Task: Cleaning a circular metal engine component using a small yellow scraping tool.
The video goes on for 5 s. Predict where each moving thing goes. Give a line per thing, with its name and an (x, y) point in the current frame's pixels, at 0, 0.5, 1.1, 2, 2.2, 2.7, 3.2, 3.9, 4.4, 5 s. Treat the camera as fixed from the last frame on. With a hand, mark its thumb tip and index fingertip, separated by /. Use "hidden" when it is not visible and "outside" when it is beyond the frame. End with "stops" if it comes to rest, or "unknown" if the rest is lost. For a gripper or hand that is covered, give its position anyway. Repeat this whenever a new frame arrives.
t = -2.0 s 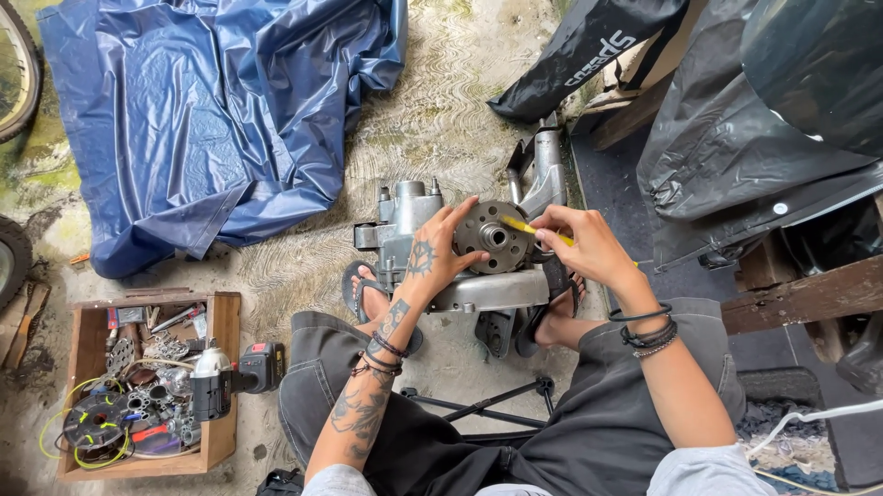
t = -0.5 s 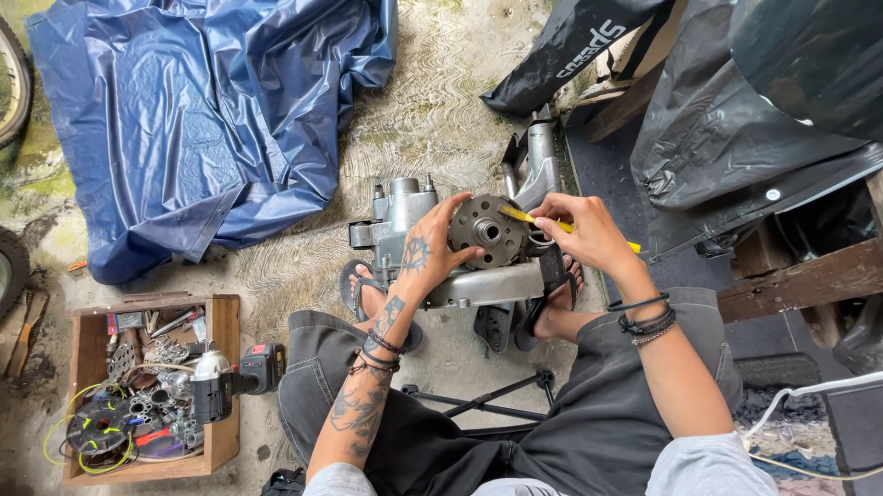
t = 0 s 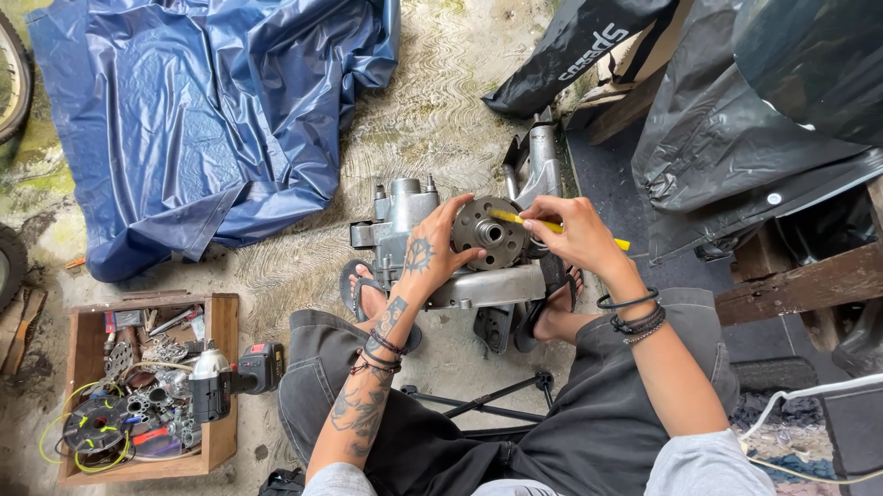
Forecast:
yellow-handled wire brush: (549, 227) (551, 230) (542, 215) (540, 216) (538, 224) (542, 216) (539, 215) (537, 217) (548, 216) (561, 213)
left hand: (484, 253)/(476, 195) (482, 253)/(473, 193) (479, 255)/(468, 197) (477, 254)/(465, 195) (477, 254)/(464, 194) (479, 253)/(467, 193) (471, 251)/(456, 196) (483, 251)/(464, 200) stops
right hand: (527, 225)/(524, 221) (525, 228)/(523, 222) (515, 218)/(514, 207) (514, 212)/(515, 215) (511, 224)/(512, 221) (518, 216)/(520, 206) (510, 215)/(517, 211) (508, 218)/(513, 212) (515, 216)/(520, 211) (531, 212)/(534, 208)

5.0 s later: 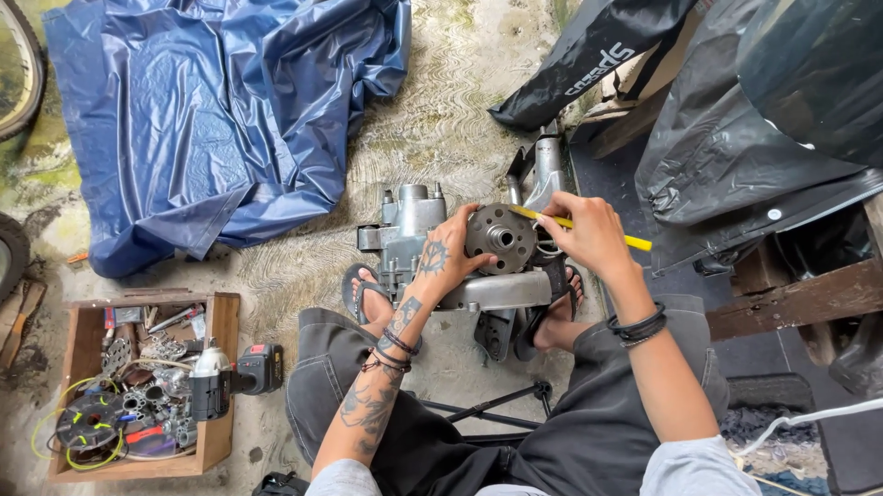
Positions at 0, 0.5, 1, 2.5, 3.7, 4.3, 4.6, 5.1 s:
round metal disc with holes and central shaft: (502, 238) (500, 239) (500, 239) (503, 237) (460, 191) (477, 210) (493, 227) (501, 239)
yellow-handled wire brush: (573, 225) (560, 206) (572, 202) (559, 222) (534, 207) (531, 207) (560, 184) (543, 205)
left hand: (495, 260)/(480, 208) (496, 259)/(480, 208) (476, 244)/(474, 216) (476, 227)/(486, 206) (448, 211)/(429, 187) (468, 225)/(448, 194) (483, 239)/(468, 206) (486, 248)/(480, 213)
right hand: (543, 222)/(545, 218) (563, 212)/(551, 193) (571, 203)/(566, 196) (538, 225)/(543, 222) (512, 231)/(526, 211) (513, 214)/(517, 211) (531, 202)/(530, 192) (526, 235)/(529, 220)

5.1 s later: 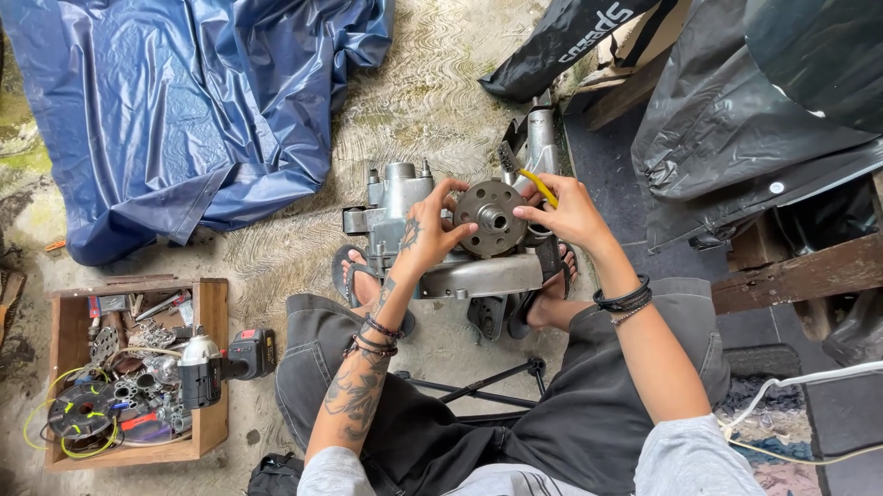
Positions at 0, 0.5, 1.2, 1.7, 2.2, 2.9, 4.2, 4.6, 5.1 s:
yellow-handled wire brush: (535, 182) (528, 193) (541, 182) (541, 182) (538, 186) (561, 198) (546, 215) (559, 205) (552, 209)
left hand: (476, 228)/(469, 191) (471, 228)/(466, 189) (559, 295)/(588, 291) unknown
right hand: (517, 214)/(520, 198) (515, 231)/(525, 221) (523, 197)/(525, 193) (526, 198)/(525, 190) (534, 180)/(530, 198) (536, 197)/(539, 197) (523, 211)/(530, 213) stops

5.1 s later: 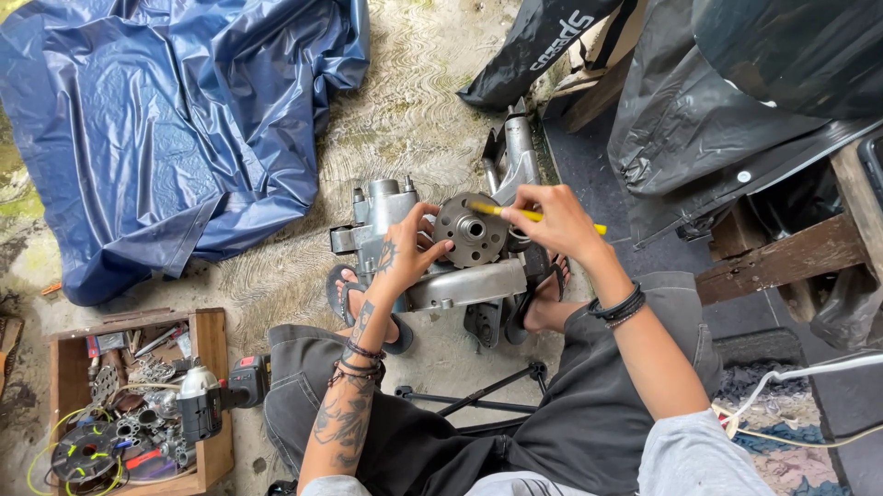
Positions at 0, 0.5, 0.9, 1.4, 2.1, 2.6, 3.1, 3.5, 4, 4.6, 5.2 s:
yellow-handled wire brush: (531, 215) (536, 217) (538, 212) (528, 211) (531, 209) (537, 212) (509, 184) (507, 180) (511, 178) (508, 180) (524, 186)
right hand: (507, 215)/(514, 218) (509, 214)/(518, 217) (508, 217)/(517, 217) (500, 210)/(513, 212) (501, 206)/(513, 208) (509, 211)/(520, 212) (474, 201)/(482, 190) (476, 202)/(488, 193) (479, 199)/(491, 190) (474, 201)/(487, 193) (494, 206)/(506, 197)

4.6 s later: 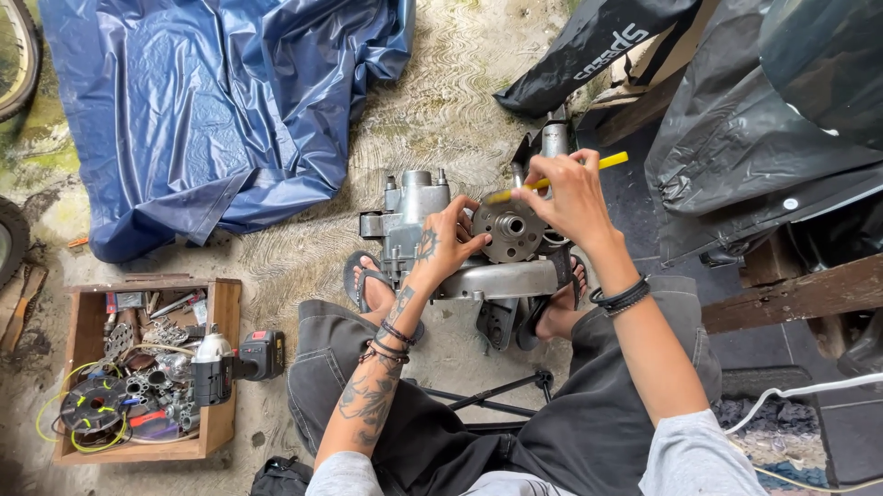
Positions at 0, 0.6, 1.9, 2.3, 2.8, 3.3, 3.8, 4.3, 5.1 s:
round metal disc with holes and central shaft: (508, 226) (508, 227) (513, 208) (509, 227) stops
yellow-handled wire brush: (552, 180) (566, 189) (564, 182) (549, 193) (560, 205) (579, 223) (577, 219) (583, 219) (573, 184)
left hand: (488, 240)/(479, 211) (486, 240)/(478, 211) (490, 229)/(481, 212) (494, 226)/(478, 220) (490, 235)/(473, 229) stops
right hand: (515, 198)/(528, 191) (534, 205)/(547, 197) (540, 195)/(540, 181) (529, 198)/(523, 191) (559, 210)/(555, 205) (554, 222)/(552, 218) (549, 218)/(549, 214) (557, 219)/(554, 214) (537, 198)/(537, 197)

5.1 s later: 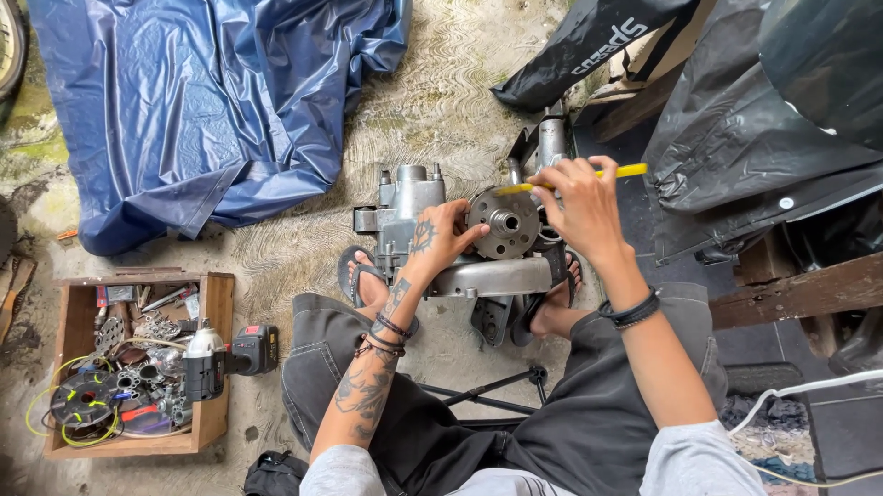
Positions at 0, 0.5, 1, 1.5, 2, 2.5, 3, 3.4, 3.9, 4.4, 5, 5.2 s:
yellow-handled wire brush: (568, 179) (545, 190) (561, 179) (545, 185) (558, 177) (554, 179) (555, 187) (556, 191) (548, 179) stops
right hand: (532, 193)/(532, 193) (516, 200)/(521, 198) (526, 194)/(531, 191) (515, 198)/(519, 195) (522, 191)/(526, 188) (522, 192)/(525, 187) (526, 198)/(528, 193) (527, 200)/(529, 195) (516, 192)/(518, 188) (515, 200)/(519, 195) (516, 192)/(520, 187) (514, 192)/(519, 188)

